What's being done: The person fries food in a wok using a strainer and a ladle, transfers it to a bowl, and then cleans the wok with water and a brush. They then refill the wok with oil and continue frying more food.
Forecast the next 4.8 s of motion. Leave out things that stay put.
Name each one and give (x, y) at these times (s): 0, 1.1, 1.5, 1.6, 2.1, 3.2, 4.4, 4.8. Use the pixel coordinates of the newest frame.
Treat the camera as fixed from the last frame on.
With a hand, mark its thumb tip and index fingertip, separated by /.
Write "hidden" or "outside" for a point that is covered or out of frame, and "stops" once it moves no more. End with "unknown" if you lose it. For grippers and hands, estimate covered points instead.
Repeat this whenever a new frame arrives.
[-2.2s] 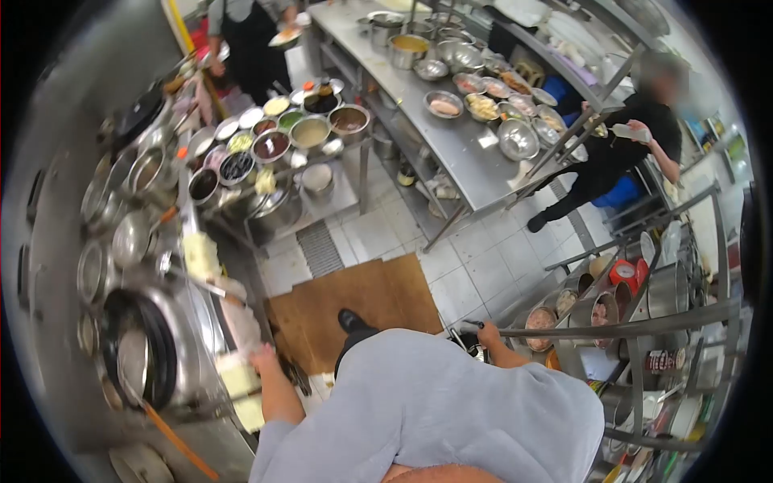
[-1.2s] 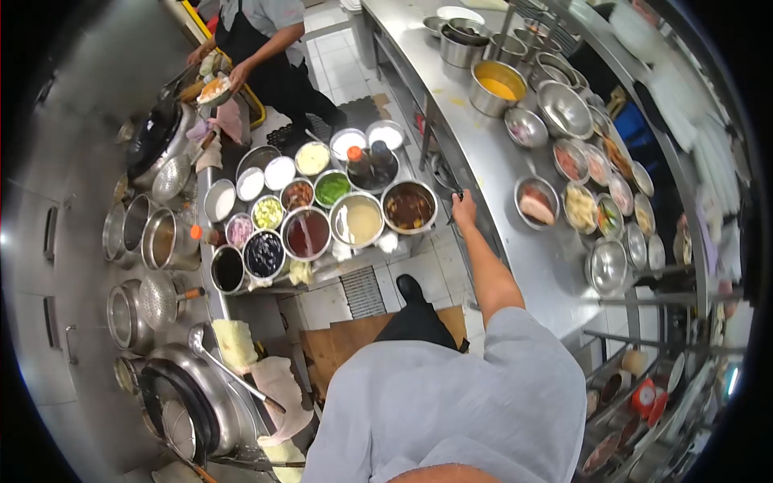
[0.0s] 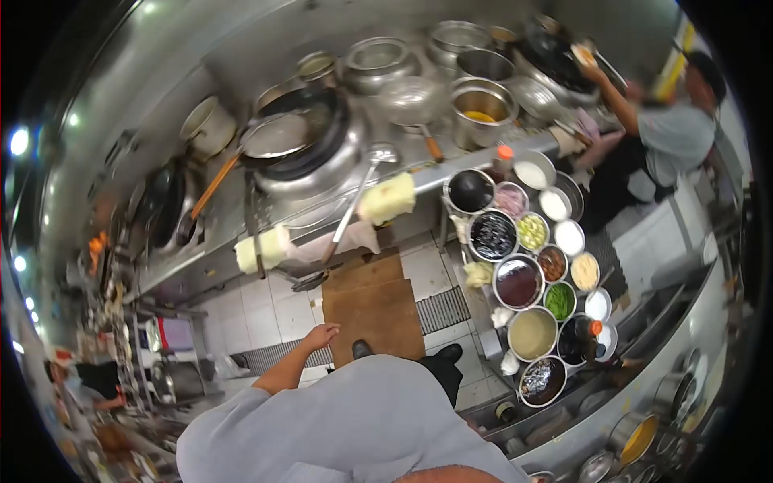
long metal wok spatula: (254, 223) (254, 223) (248, 230) (249, 226) (238, 226) stops
left hand: (337, 331)/(338, 330) (264, 335)/(271, 341) (253, 267)/(266, 268) (256, 265)/(267, 267) (265, 316)/(268, 313) (312, 354)/(316, 349) (270, 365)/(270, 366) (212, 283)/(216, 281)
right hand: (482, 397)/(479, 398) (391, 325)/(392, 317) (442, 334)/(445, 332) (445, 340)/(448, 337) (398, 352)/(401, 346) outside (396, 425)/(407, 417) (359, 379)/(368, 369)

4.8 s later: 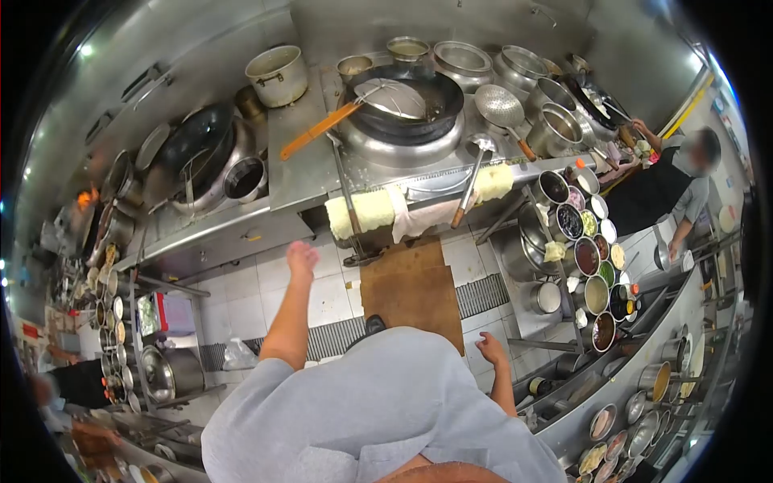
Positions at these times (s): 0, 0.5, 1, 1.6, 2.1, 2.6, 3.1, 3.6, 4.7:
wire mesh strainer with wooden handle: (365, 103) (370, 94) (412, 94) (445, 75) (413, 84) (404, 70) (409, 82) (439, 70) (418, 78)
left hand: (298, 243)/(299, 242) (280, 140)/(289, 139) (354, 238)/(353, 227) (351, 384)/(348, 379) (347, 370)/(345, 368) (341, 359)/(338, 354) (337, 363)/(336, 360) (343, 384)/(343, 382) (135, 281)/(112, 271)
right hand: (477, 342)/(481, 332) (407, 207)/(403, 197) (399, 111)/(400, 116) (460, 123)/(460, 115) (450, 123)/(444, 113) (464, 140)/(458, 114) (473, 152)/(465, 129) (456, 120)/(459, 101) (446, 129)/(442, 115)

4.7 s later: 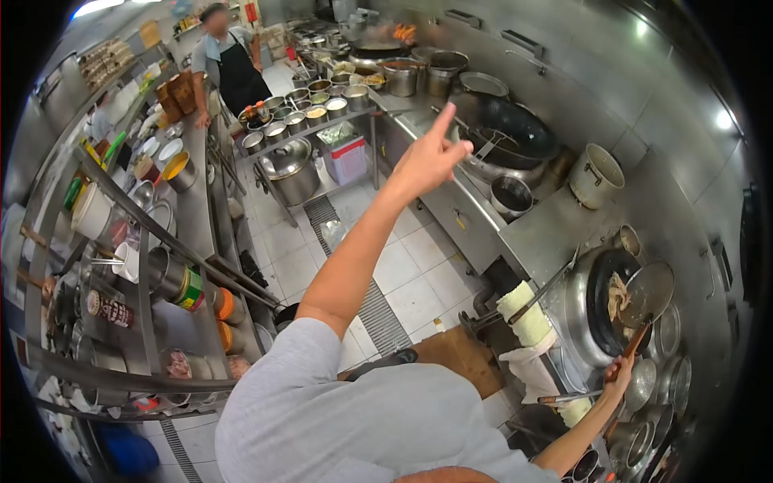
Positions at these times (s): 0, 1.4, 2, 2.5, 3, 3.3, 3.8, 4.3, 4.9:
wire mesh strainer with wooden handle: (646, 308) (643, 326) (655, 309) (649, 311) (660, 327) (661, 321) (658, 333) (678, 374) (670, 345)
left hand: (469, 154)/(453, 118) (370, 349)/(372, 343) (363, 351)/(366, 346) (381, 343)/(383, 339) (365, 349)/(364, 346) (365, 351)/(364, 347) (369, 348)/(369, 343) (375, 342)/(376, 338) (377, 341)/(380, 338)
right hand: (623, 357)/(631, 348) (627, 361)/(626, 360) (617, 377)/(633, 362) (614, 370)/(629, 358) (624, 355)/(633, 353) (631, 359)/(638, 355) (628, 362)/(634, 361) (637, 391)/(649, 389) (633, 382)/(645, 374)

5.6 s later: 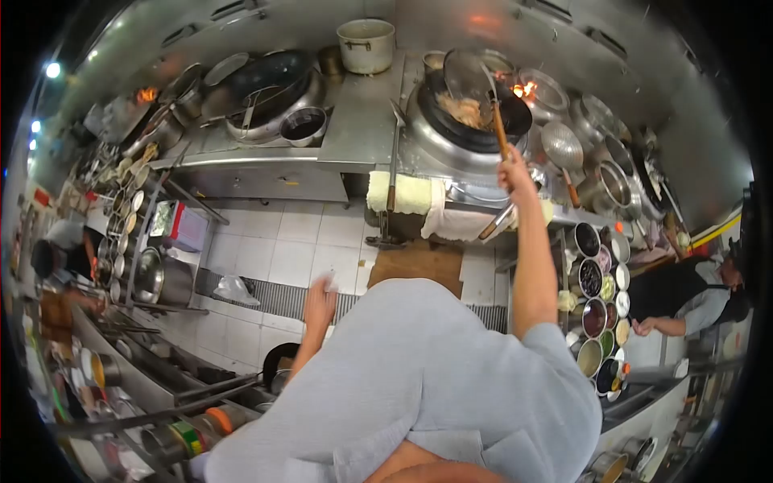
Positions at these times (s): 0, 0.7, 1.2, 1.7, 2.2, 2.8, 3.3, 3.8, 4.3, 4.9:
wire mesh strainer with wooden handle: (477, 87) (489, 87) (521, 94) (517, 92) (488, 100) (475, 85) (492, 78) (480, 108) stops
left hand: (334, 289)/(328, 277) (525, 341)/(549, 344) (425, 263)/(437, 252) (333, 258)/(337, 248) (344, 254)/(348, 244) (376, 243)/(382, 234) (367, 257)/(372, 248) (370, 269)/(372, 256) (364, 246)/(357, 247) (381, 252)/(389, 237)
right hand: (496, 161)/(503, 141) (507, 193)/(507, 170) (506, 150)/(516, 136) (507, 143)/(513, 130) (504, 141)/(503, 141) (496, 159)/(502, 138) (507, 152)/(514, 131) (487, 169)/(495, 155) (468, 362)/(469, 362) (490, 281)/(486, 280)

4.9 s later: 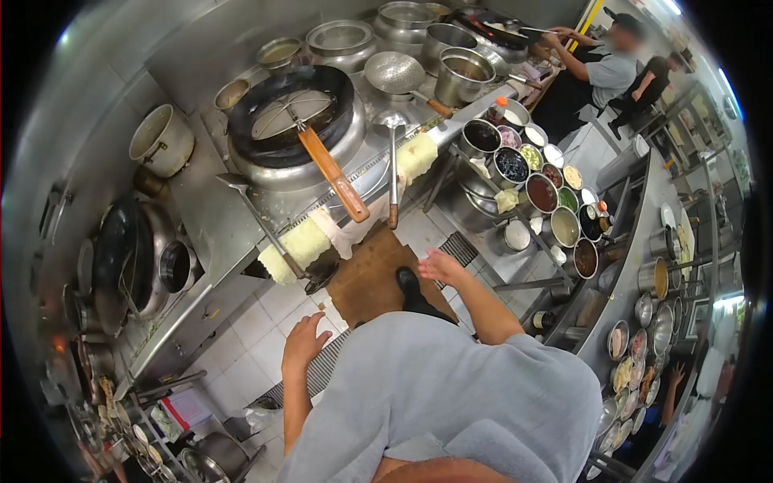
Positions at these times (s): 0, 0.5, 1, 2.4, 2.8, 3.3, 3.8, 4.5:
wire mesh strainer with wooden handle: (298, 123) (298, 123) (281, 113) (271, 125) (292, 122) (286, 118) (287, 103) (281, 102)
long steel ladle: (394, 163) (398, 162) (413, 116) (355, 120) (354, 87) (350, 82) (327, 107) (304, 114)
left hand: (329, 334)/(323, 315) (347, 267)/(347, 265) (300, 192)/(281, 167) (287, 161)/(286, 162) (291, 160)/(299, 160) (288, 168)/(297, 167) (298, 162)/(297, 159) (284, 167)/(288, 165)
right hand: (431, 252)/(427, 251) (406, 203)/(406, 201) (437, 165)/(438, 162) (356, 170)/(365, 146) (376, 142)/(381, 117) (377, 133)/(379, 110) (343, 125)/(337, 129) (341, 120)/(345, 129)

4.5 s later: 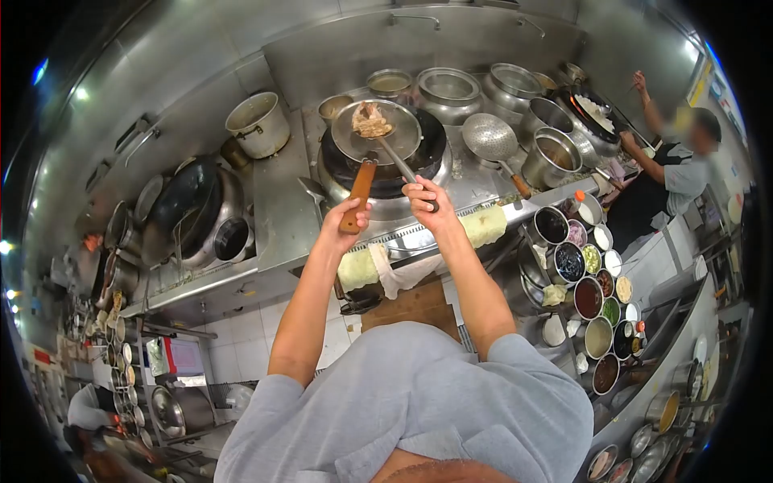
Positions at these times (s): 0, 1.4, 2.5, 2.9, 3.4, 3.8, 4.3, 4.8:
long steel ladle: (394, 155) (128, 199) (85, 264) (78, 263) (72, 252) (78, 210) (246, 124) (455, 210)
left hand: (358, 201)/(362, 199) (264, 440)/(265, 438) (200, 435)/(201, 435) (193, 409)/(195, 410) (179, 407)/(180, 407) (172, 383)/(175, 381) (214, 355)/(218, 353) (257, 331)/(260, 326)
right hand: (421, 176)/(422, 185) (137, 191)/(138, 192) (87, 261)/(88, 260) (85, 270)/(86, 268) (75, 251)/(77, 252) (85, 214)/(86, 215) (253, 142)/(254, 149) (447, 259)/(459, 241)

